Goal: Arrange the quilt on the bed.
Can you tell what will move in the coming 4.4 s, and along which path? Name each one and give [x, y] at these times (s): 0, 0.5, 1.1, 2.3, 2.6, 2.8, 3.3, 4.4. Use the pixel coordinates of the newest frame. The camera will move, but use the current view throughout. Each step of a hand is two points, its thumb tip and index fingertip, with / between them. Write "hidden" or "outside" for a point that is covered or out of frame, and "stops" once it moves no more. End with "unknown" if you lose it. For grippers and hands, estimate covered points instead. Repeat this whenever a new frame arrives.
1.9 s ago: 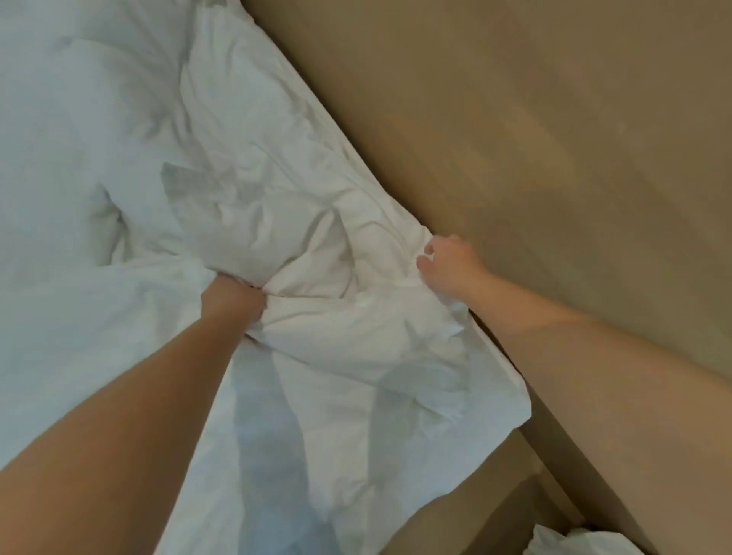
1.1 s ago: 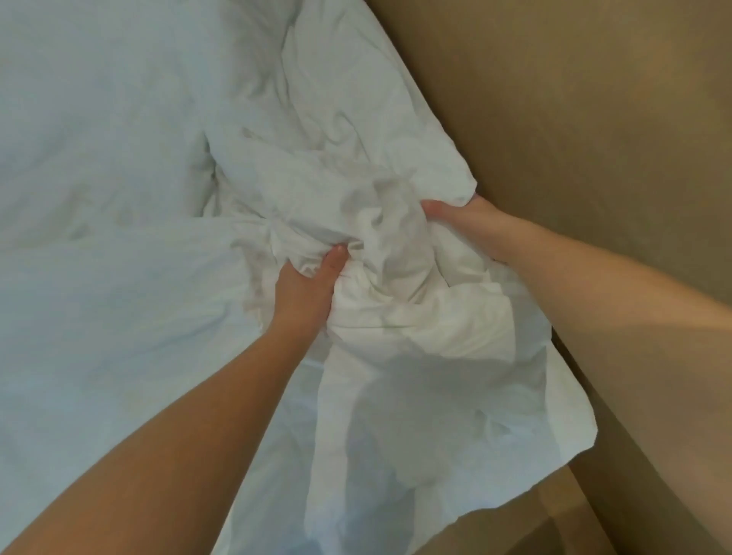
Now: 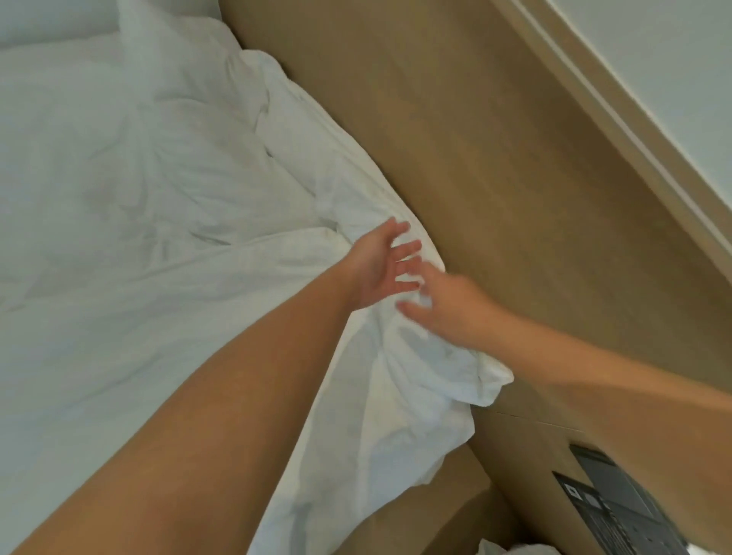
white quilt: [194, 252] [216, 299] [182, 346] outside outside outside outside outside
left hand: [393, 220]/[407, 233] [354, 376]/[345, 341] [323, 431]/[326, 394] outside outside outside outside outside
right hand: [399, 302]/[409, 266] [439, 392]/[452, 333] [575, 358]/[571, 329] outside outside outside outside outside

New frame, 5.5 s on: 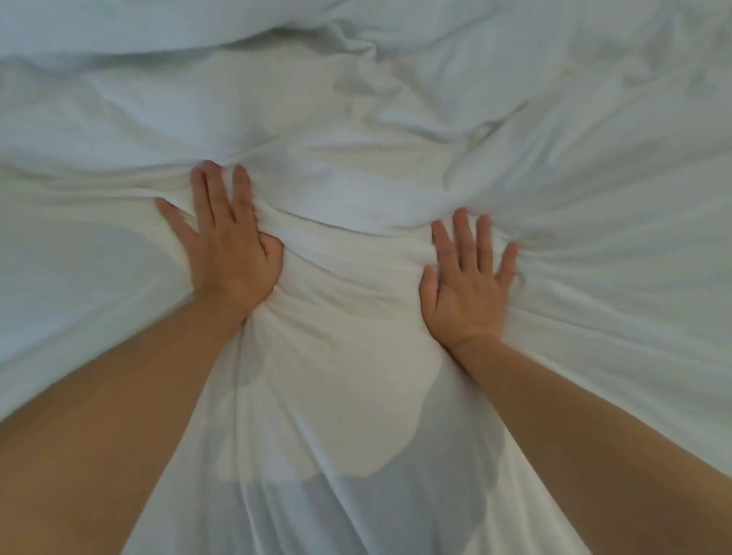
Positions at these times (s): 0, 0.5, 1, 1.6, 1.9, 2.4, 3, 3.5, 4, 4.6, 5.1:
white quilt: [366, 275] [366, 275] [372, 180] outside outside outside outside outside [278, 489] outside outside
left hand: [261, 230]/[235, 174] [232, 165]/[218, 131] outside outside outside unknown
right hand: [429, 269]/[438, 224] [398, 225]/[446, 156] [365, 219]/[430, 152] outside [657, 485]/[604, 407] outside outside outside outside outside outside

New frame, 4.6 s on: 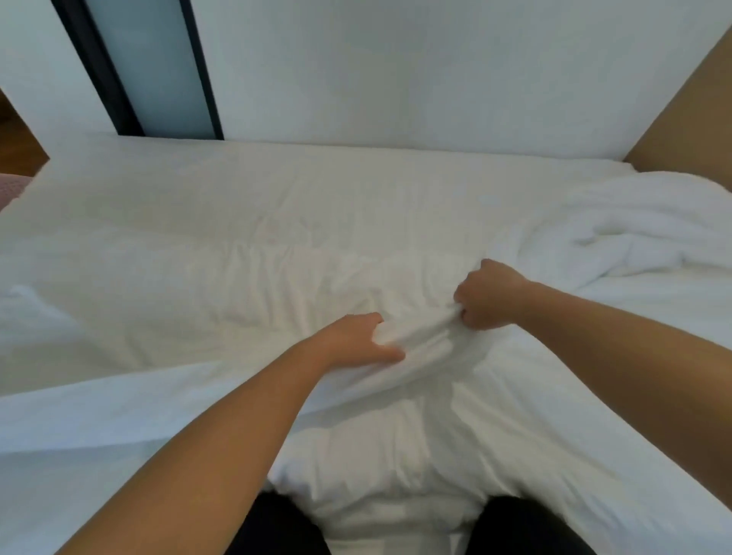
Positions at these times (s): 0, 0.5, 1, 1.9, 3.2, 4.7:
white quilt: [366, 366] [435, 373] [515, 365] [515, 365] [515, 365] [697, 356]
left hand: [404, 350]/[389, 334] [455, 437]/[440, 390] [512, 325]/[492, 283] [576, 305]/[498, 292] [551, 330]/[492, 291] outside/[726, 376]
right hand: [464, 306]/[472, 311] [537, 392]/[497, 352] [580, 324]/[599, 297] [567, 326]/[601, 300] [571, 330]/[589, 302] outside

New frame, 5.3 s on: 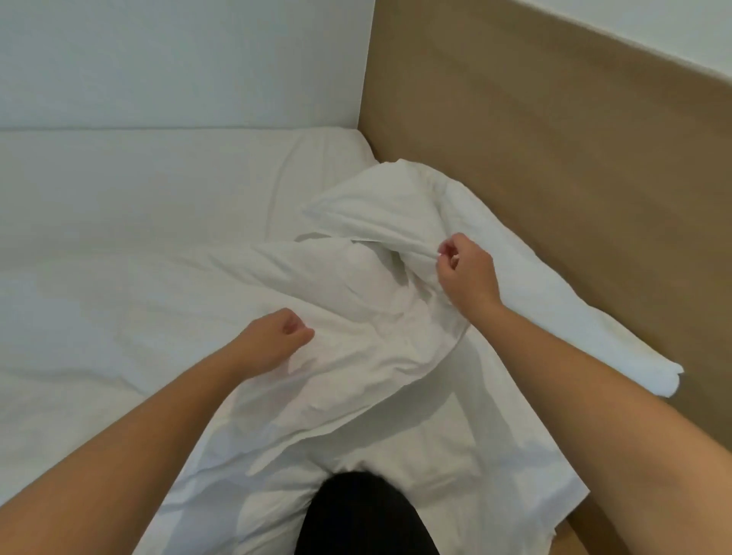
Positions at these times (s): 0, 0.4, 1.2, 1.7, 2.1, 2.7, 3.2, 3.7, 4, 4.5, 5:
white quilt: [309, 355] [369, 302] [379, 351] [374, 355] [413, 322] [345, 347] [286, 378] [186, 409] [114, 409] [103, 411] [103, 411]
left hand: [311, 328]/[302, 335] [414, 225]/[402, 233] [500, 386]/[555, 372] [527, 353]/[490, 300] [659, 268]/[623, 234] [357, 393]/[342, 337] [102, 444]/[154, 397] [90, 522]/[59, 430] outside outside [174, 446]/[164, 399]
right hand: [445, 256]/[441, 257] [518, 258]/[528, 258] [616, 280]/[609, 284] [569, 341]/[589, 354] [632, 175]/[605, 220] [423, 356]/[414, 306] [458, 356]/[439, 346] [251, 470]/[239, 371] [257, 396]/[242, 388] [216, 449]/[232, 389] [323, 377]/[328, 343]

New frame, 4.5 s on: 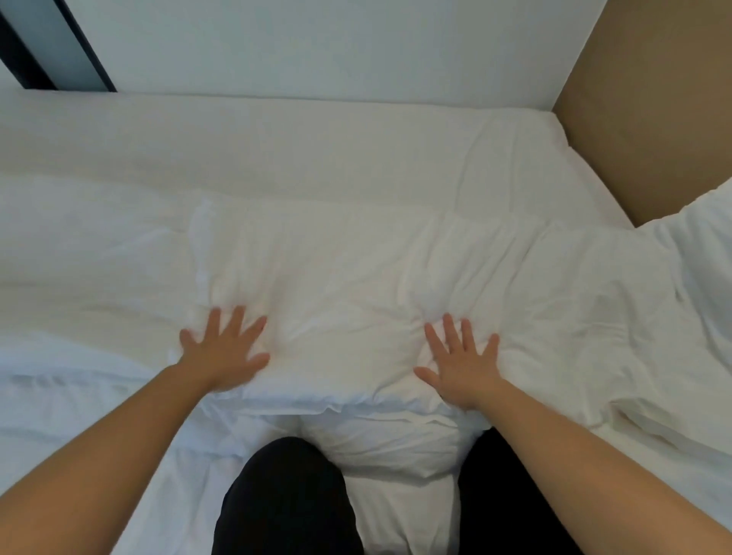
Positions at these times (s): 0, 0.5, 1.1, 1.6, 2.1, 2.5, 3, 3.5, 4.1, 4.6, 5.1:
white quilt: [343, 309] [343, 309] [537, 321] [524, 322] [450, 321] [361, 304] [324, 306] [372, 307] [385, 267] [387, 279] [376, 286]
left hand: [263, 349]/[259, 309] [385, 351]/[380, 315] [532, 352]/[528, 316] [530, 382]/[536, 354] [444, 85]/[518, 138] [373, 287]/[345, 307] [242, 325]/[208, 321] [416, 237]/[405, 202] [409, 224]/[390, 201] [407, 233]/[388, 209] [405, 242]/[385, 216]
right hand: [415, 364]/[428, 324] [514, 337]/[520, 309] outside outside [559, 199]/[571, 207] [406, 363]/[395, 314] [450, 349]/[464, 299] [518, 233]/[523, 231] [463, 186]/[459, 214] [476, 194]/[474, 221] [517, 215]/[517, 201]

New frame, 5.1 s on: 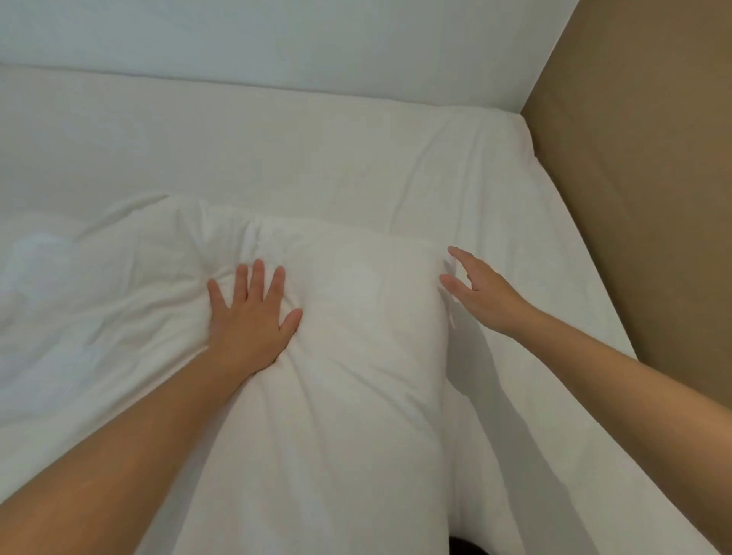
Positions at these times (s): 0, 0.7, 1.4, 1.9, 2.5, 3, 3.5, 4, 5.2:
white quilt: [252, 366] [193, 409] [169, 444] [126, 410] [60, 433] [176, 361] [191, 334] [188, 331] outside
left hand: [296, 305]/[277, 265] [259, 493]/[260, 409] [153, 456]/[133, 381] outside outside [140, 197]/[125, 182] [117, 209]/[131, 202] [90, 174]/[95, 182] outside
right hand: [442, 275]/[449, 250] outside outside/[456, 513] [315, 499]/[342, 433] [324, 447]/[352, 421] [293, 249]/[305, 224] [295, 239]/[303, 223] [294, 233]/[304, 218] outside/[44, 401]

